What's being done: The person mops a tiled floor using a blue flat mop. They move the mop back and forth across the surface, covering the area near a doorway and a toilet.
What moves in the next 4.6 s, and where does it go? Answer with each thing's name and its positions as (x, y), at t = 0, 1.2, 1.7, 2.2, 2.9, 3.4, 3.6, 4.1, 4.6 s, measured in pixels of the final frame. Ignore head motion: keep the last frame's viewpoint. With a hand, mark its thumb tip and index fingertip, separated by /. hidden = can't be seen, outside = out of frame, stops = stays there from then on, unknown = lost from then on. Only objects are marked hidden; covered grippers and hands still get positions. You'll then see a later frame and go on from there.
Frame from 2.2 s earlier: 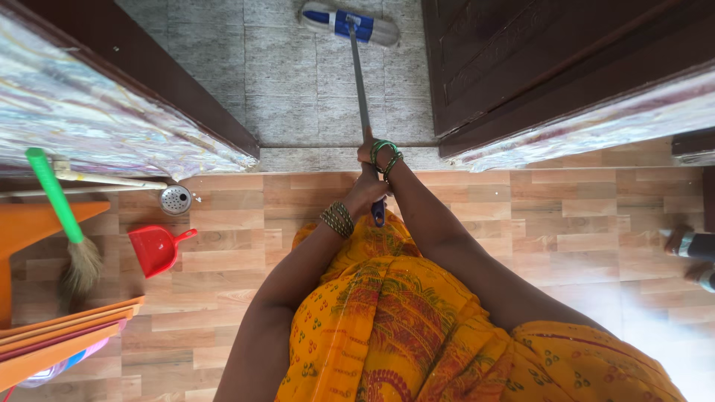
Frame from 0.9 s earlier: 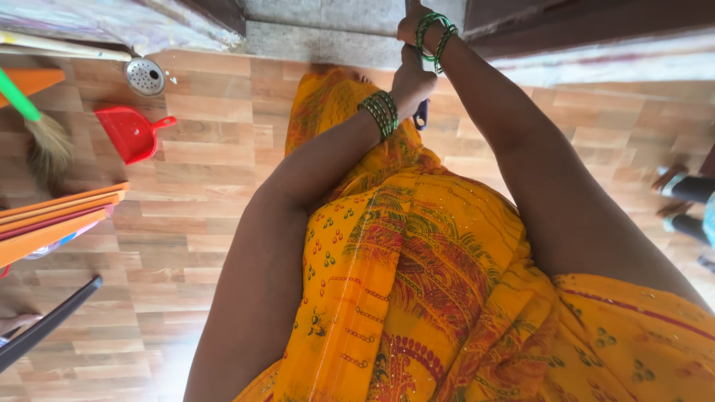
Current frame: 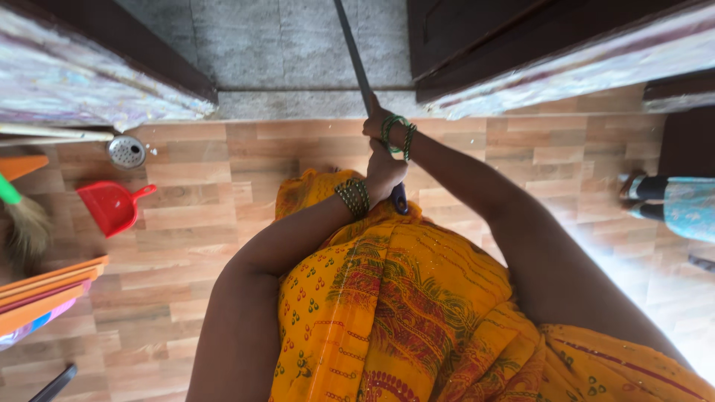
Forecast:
blue flat mop with grey pole: (355, 56) outside (348, 19) (353, 47) outside outside outside (366, 44) outside
left hand: (401, 164)/(380, 142) (312, 89)/(323, 97) (326, 161)/(337, 167) (383, 149)/(384, 163) outside/(380, 5) (368, 39)/(378, 58) (379, 71)/(393, 85) (397, 121)/(410, 126) (389, 88)/(400, 91)
right hand: (366, 131)/(376, 90) (353, 30)/outside (355, 103)/(367, 79) (354, 121)/(365, 86) outside (347, 24)/(360, 2) (359, 52)/(370, 39) (379, 108)/(381, 80) (372, 76)/(373, 46)

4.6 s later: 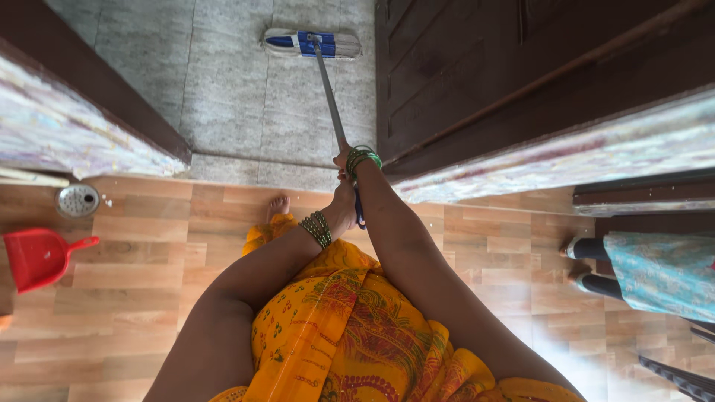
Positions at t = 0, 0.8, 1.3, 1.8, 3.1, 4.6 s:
blue flat mop with grey pole: (330, 95) (325, 10) (327, 63) (334, 125) outside (293, 25)
left hand: (350, 172)/(360, 176) (337, 80)/(344, 89) (351, 142)/(367, 152) (368, 192)/(394, 211) (346, 38)/(361, 55) (327, 87)/(347, 89)
right hand: (337, 160)/(341, 136) (322, 75)/(340, 61) (342, 142)/(349, 118) (362, 192)/(367, 165) (333, 42)/(342, 17) (323, 96)/(327, 63)

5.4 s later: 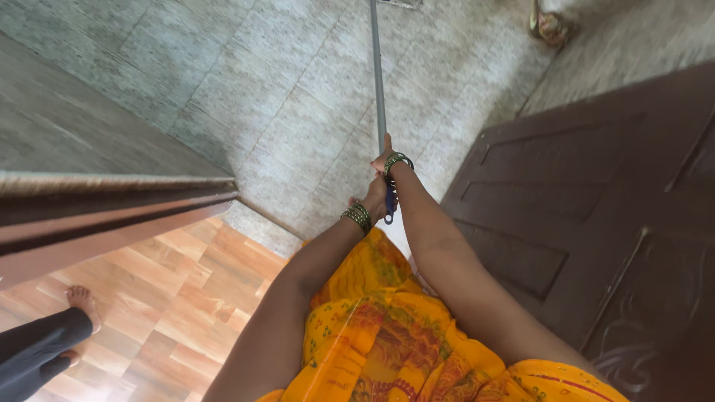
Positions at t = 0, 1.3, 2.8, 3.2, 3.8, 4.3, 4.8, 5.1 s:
blue flat mop with grey pole: (378, 69) (331, 183) (354, 17) outside outside outside outside outside
left hand: (379, 170)/(393, 185) (346, 266)/(361, 274) (409, 114)/(421, 118) (403, 38)/(416, 30) outside (410, 11)/(421, 11) (432, 24)/(446, 19) (408, 14)/(427, 8)
right hand: (374, 163)/(394, 132) (345, 253)/(358, 216) (397, 113)/(395, 71) (390, 36)/outside outside (395, 24)/outside (414, 38)/(392, 0) (398, 26)/outside

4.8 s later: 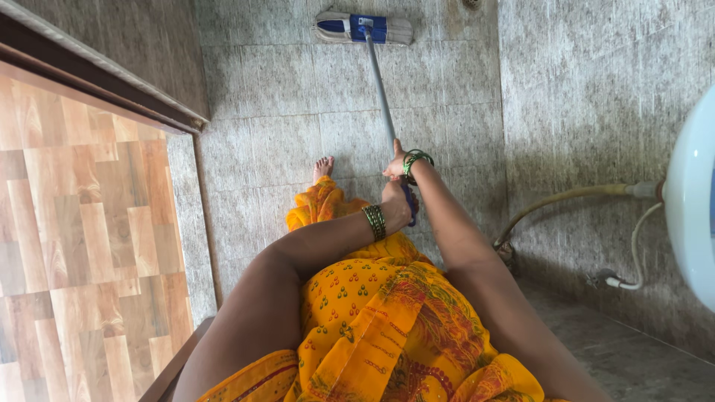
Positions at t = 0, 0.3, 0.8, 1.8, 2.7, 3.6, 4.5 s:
blue flat mop with grey pole: (381, 89) (382, 66) (384, 3) outside (375, 37) outside (330, 54)
left hand: (398, 178)/(407, 185) (393, 157)/(404, 167) (395, 100)/(405, 110) (417, 93)/(401, 78) (406, 135)/(374, 107) (400, 38)/(375, 10) (358, 147)/(344, 127)
right hand: (387, 173)/(400, 139) (387, 156)/(398, 122) (385, 103)/(398, 69) (391, 75)/(404, 42) (368, 110)/(381, 78) (362, 26)/outside (330, 124)/(322, 86)

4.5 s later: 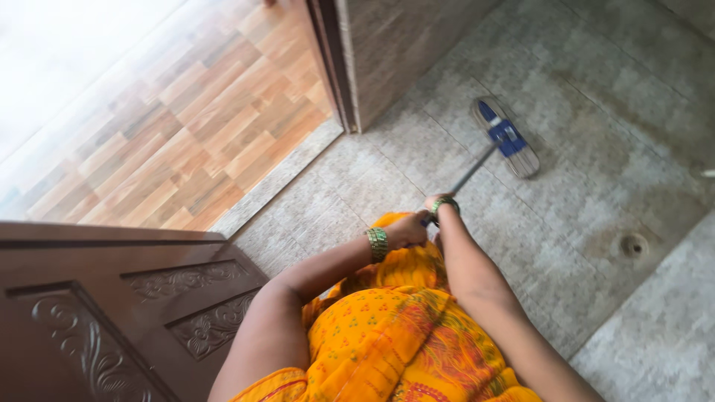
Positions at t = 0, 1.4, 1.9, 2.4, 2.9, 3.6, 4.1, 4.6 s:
blue flat mop with grey pole: (474, 171) (529, 108) (481, 137) (483, 135) (521, 107) (564, 58) (602, 5) (585, 25)
left hand: (425, 242)/(431, 221) (492, 182)/(490, 160) (452, 199)/(445, 182) (454, 203)/(443, 187) (495, 174)/(485, 158) (533, 129)/(531, 118) (569, 63)/(573, 55) (540, 94)/(540, 90)
right hand: (427, 211)/(448, 183) (478, 165)/(504, 144) (442, 184)/(471, 164) (443, 185)/(470, 170) (479, 157)/(499, 149) (515, 116)/(529, 112) (551, 60)/(555, 62) (529, 85)/(554, 76)

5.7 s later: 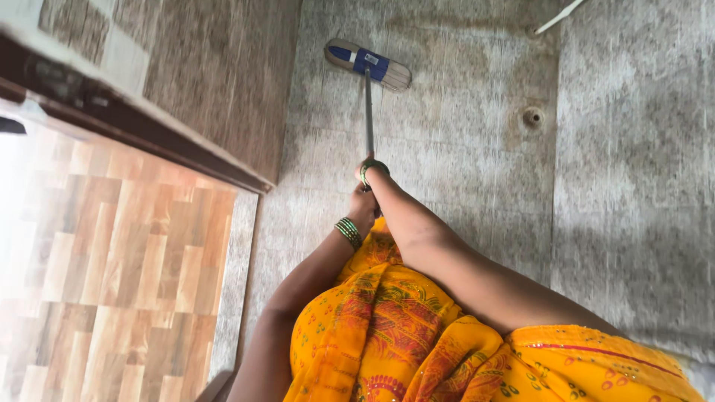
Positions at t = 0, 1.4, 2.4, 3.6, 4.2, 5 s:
blue flat mop with grey pole: (369, 117) outside (345, 112) outside (363, 55) (366, 100)
left hand: (382, 189)/(375, 182) (378, 30)/(378, 25) (349, 192)/(345, 186) (363, 57)/(377, 73) (372, 146)/(369, 152) (377, 201)/(377, 191)
right hand: (362, 170)/(371, 148) (366, 33)/(377, 13) (331, 171)/(340, 151) (359, 58)/(368, 48) (352, 127)/(362, 117) (357, 153)/(368, 145)

